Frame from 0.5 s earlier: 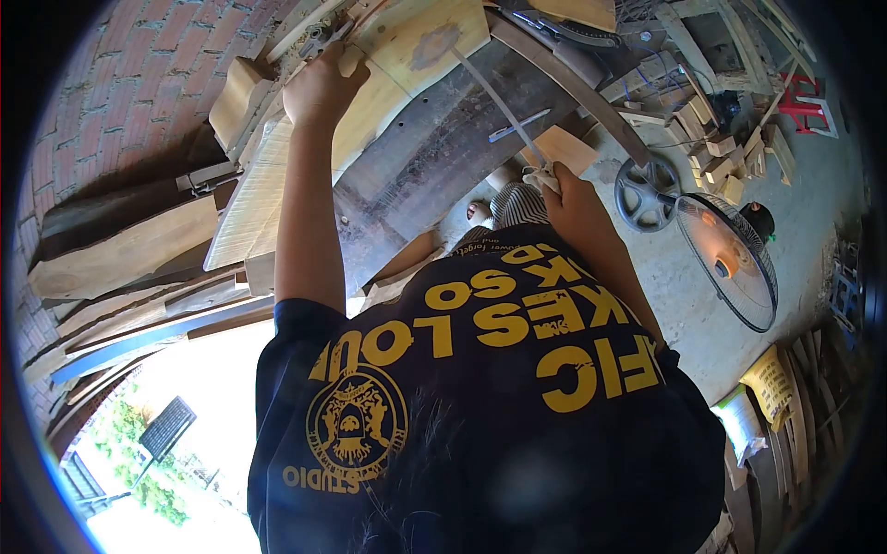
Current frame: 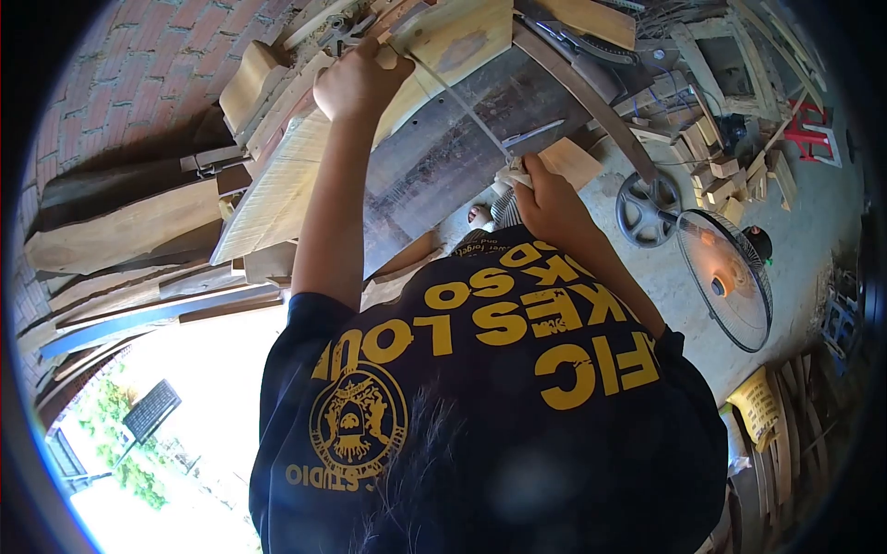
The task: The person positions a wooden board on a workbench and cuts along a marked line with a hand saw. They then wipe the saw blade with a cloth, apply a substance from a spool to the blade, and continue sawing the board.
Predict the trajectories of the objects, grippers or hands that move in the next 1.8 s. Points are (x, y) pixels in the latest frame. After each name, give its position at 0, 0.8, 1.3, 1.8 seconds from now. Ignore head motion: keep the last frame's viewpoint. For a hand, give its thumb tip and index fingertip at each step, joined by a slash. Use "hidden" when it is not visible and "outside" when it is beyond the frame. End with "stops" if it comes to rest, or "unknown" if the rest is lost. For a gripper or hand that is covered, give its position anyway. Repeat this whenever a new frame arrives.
wide light wooden board: (383, 111) (385, 110) (380, 109) (423, 108)
narrow hand saw with cloth-wrapped handle: (478, 120) (481, 109) (486, 101) (508, 84)
left hand: (406, 61)/(378, 51) (396, 68)/(378, 53) (388, 74)/(388, 47) (431, 115)/(427, 101)
right hand: (520, 183)/(521, 169) (524, 178)/(524, 170) (524, 166)/(525, 160) (542, 159)/(543, 153)

